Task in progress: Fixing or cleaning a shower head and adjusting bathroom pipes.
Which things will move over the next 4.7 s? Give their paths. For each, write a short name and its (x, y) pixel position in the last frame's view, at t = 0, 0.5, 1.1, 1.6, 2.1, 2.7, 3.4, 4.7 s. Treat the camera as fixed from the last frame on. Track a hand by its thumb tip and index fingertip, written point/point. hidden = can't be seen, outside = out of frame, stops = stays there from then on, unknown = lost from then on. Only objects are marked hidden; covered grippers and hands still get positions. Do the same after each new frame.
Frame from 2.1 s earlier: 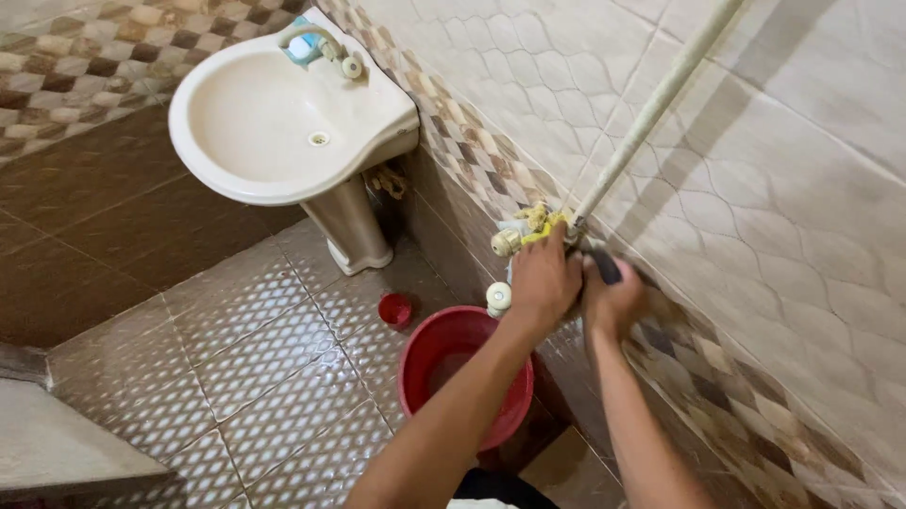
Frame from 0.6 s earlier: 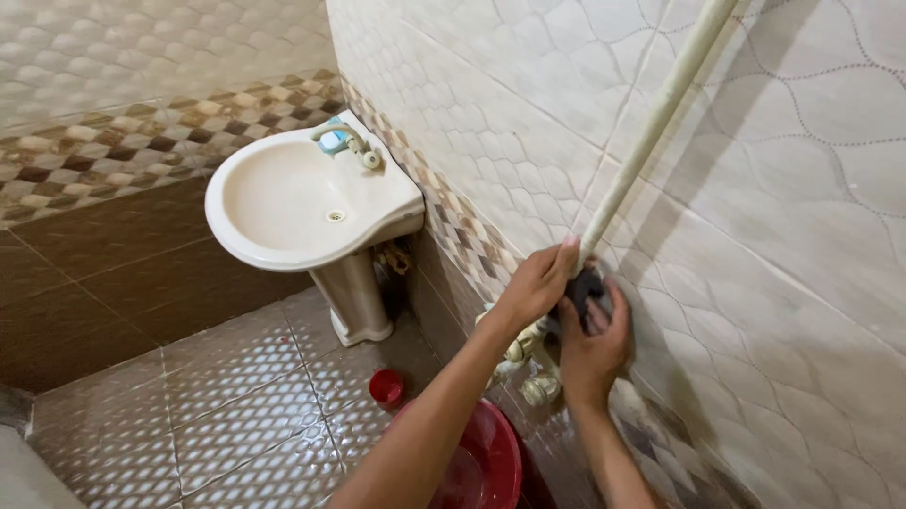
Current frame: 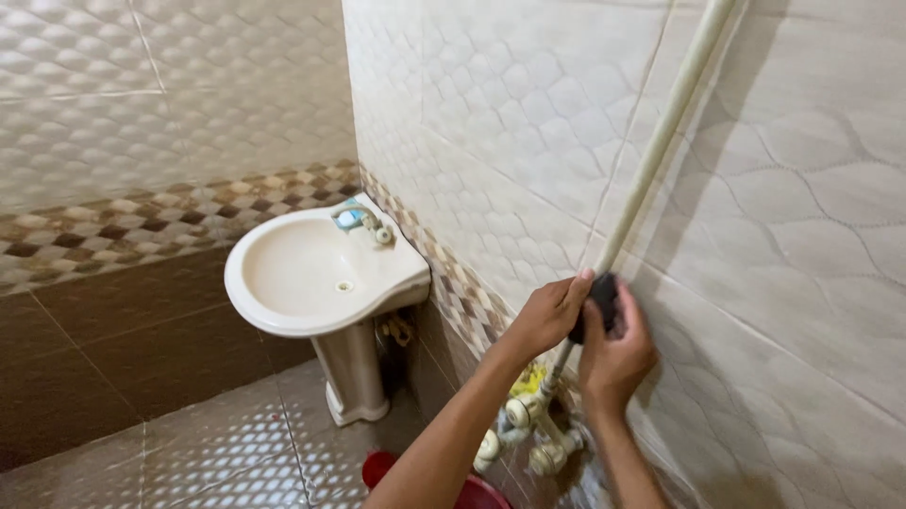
black scrubbing cloth: (599, 304) (638, 270) (672, 204) (709, 141) (787, 30) outside outside hidden
left hand: (591, 271)/(593, 286) (639, 200)/(627, 238) (694, 107)/(686, 138) outside/(743, 31) outside outside outside unknown
right hand: (591, 302)/(620, 281) (625, 268)/(661, 243) (668, 187)/(713, 159) (706, 114)/(759, 75) (769, 20)/outside outside unknown

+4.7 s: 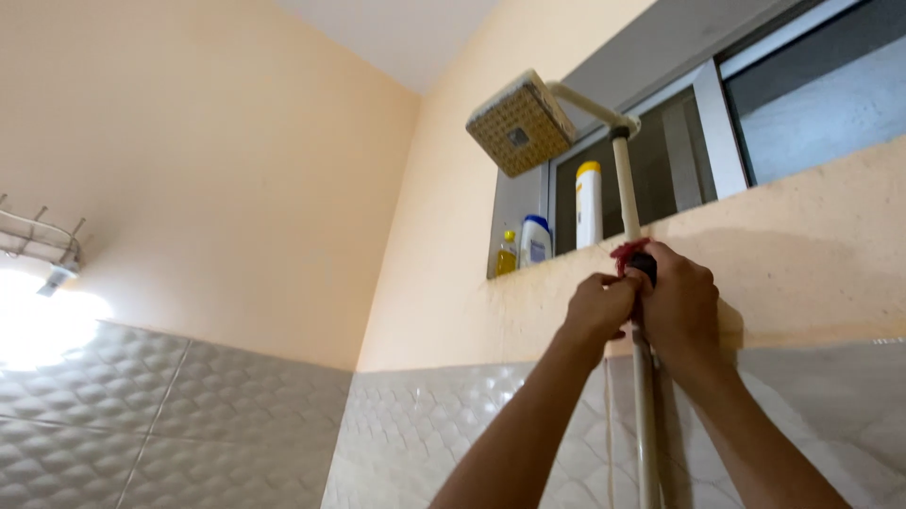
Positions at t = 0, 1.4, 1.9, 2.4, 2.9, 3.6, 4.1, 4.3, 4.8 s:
black scrubbing cloth: (643, 267) (658, 207) (639, 177) (620, 97) (625, 121) (626, 110) (617, 74) (617, 94) (588, 94)
frayed red rag: (627, 254) (641, 162) (622, 181) (596, 177) (614, 260) stops
left hand: (639, 279)/(629, 286) (658, 167)/(636, 172) (641, 119)/(597, 109) (629, 93)/(575, 100) (625, 93)/(582, 111) (621, 109)/(592, 116) (597, 75)/(598, 98) (592, 80)/(576, 101) (573, 93)/(569, 90)
right hand: (633, 266)/(640, 253) (644, 178)/(646, 161) (622, 136)/(625, 126) (612, 99)/(627, 86) (613, 92)/(617, 94) (611, 105)/(616, 97) (599, 77)/(612, 50) (610, 83)/(615, 68) (584, 80)/(582, 67)

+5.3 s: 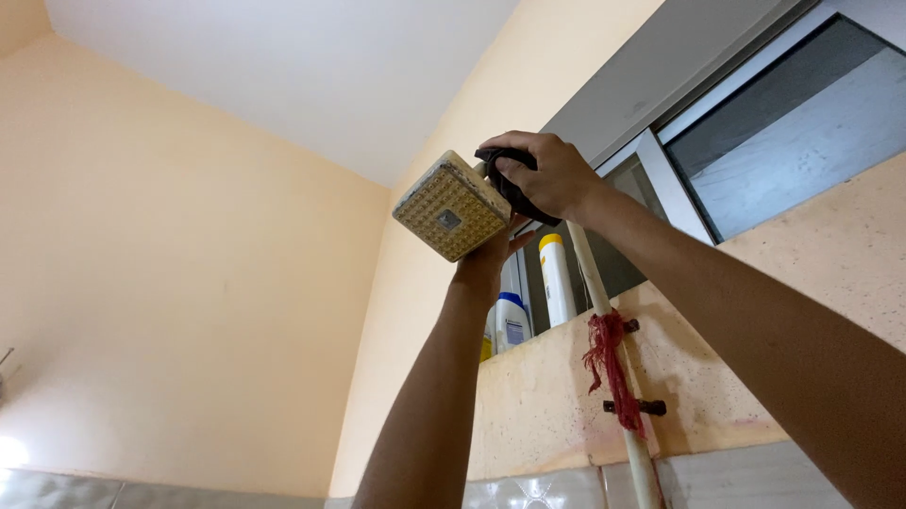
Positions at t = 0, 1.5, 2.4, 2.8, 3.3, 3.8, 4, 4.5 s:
black scrubbing cloth: (510, 178) (447, 169) (421, 216) (412, 213) (418, 225) (435, 243) (415, 191) (443, 188)
left hand: (512, 194)/(521, 187) (506, 251)/(482, 234) (438, 229)/(467, 228) (399, 234)/(459, 222) (385, 226)/(453, 220) (362, 222)/(441, 210) (367, 218)/(442, 216) (373, 211)/(440, 208)
right hand: (498, 163)/(484, 150) (449, 171)/(434, 166) (441, 240)/(411, 220) (443, 251)/(396, 234) (455, 251)/(419, 248) (461, 274)/(428, 276) (447, 226)/(408, 221) (442, 189)/(462, 192)

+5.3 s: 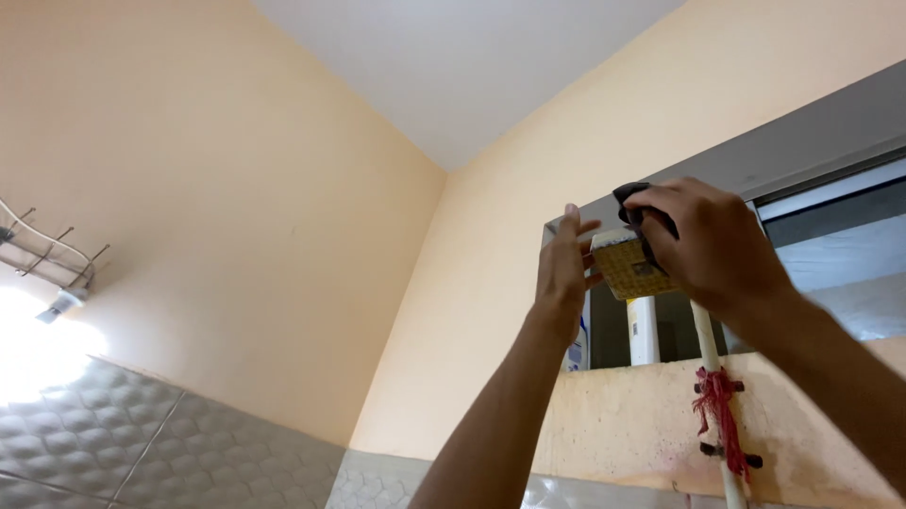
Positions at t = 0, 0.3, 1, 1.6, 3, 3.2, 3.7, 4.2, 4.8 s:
black scrubbing cloth: (637, 212) (659, 255) (668, 241) (682, 245) (620, 208) (597, 218) (586, 213) (653, 238) (581, 276)
left hand: (567, 211)/(597, 224) (593, 226)/(607, 240) (595, 222)/(594, 220) (611, 222)/(610, 222) (610, 225)/(629, 219) (594, 227)/(622, 223) (569, 234)/(601, 229) (551, 232)/(598, 256) (536, 212)/(580, 226)
right hand: (637, 214)/(632, 203) (677, 236)/(667, 221) (686, 221)/(680, 209) (695, 223)/(685, 211) (626, 229)/(624, 204) (605, 238)/(600, 217) (587, 256)/(563, 233) (603, 284)/(608, 275) (580, 281)/(576, 283)

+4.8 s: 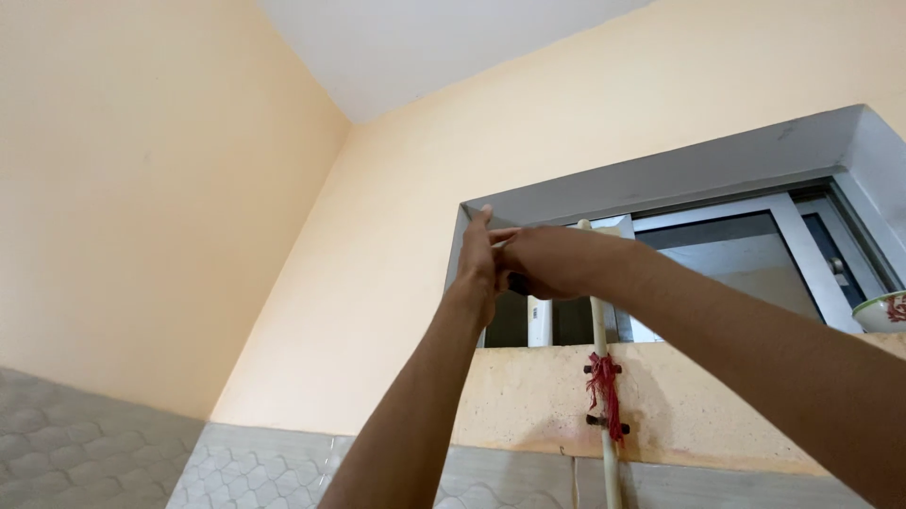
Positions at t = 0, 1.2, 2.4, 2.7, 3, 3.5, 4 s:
black scrubbing cloth: (518, 283) (600, 226) (593, 220) (555, 224) (547, 228) (539, 249) (566, 286)
left hand: (485, 214)/(517, 237) (564, 224)/(564, 221) (563, 217)/(556, 231) (536, 221)/(550, 228) (545, 233)/(567, 227) (584, 279)/(588, 266) (615, 319)/(600, 290)
right hand: (518, 287)/(511, 289) (595, 207)/(590, 217) (586, 190)/(581, 198) (550, 203)/(552, 208) (543, 221)/(546, 214) (574, 291)/(543, 272) (594, 325)/(571, 305)

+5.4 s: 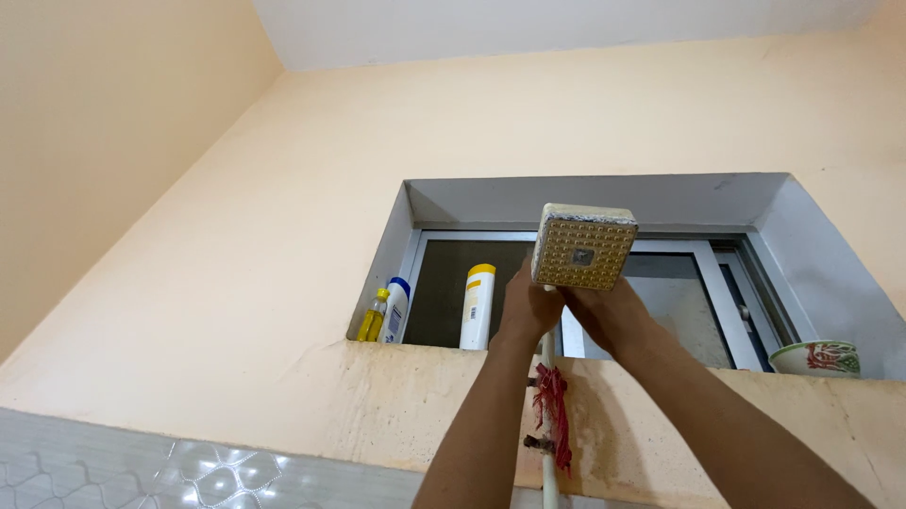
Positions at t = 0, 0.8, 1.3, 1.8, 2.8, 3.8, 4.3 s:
black scrubbing cloth: hidden (543, 358) (550, 417) (548, 454) outside outside outside
left hand: (560, 279)/(553, 262) (528, 385)/(519, 369) (523, 422)/(525, 405) (532, 432)/(538, 424) outside outside outside
right hand: (560, 289)/(551, 273) (546, 414)/(544, 402) (562, 481)/(539, 451) outside/(529, 480) outside outside outside

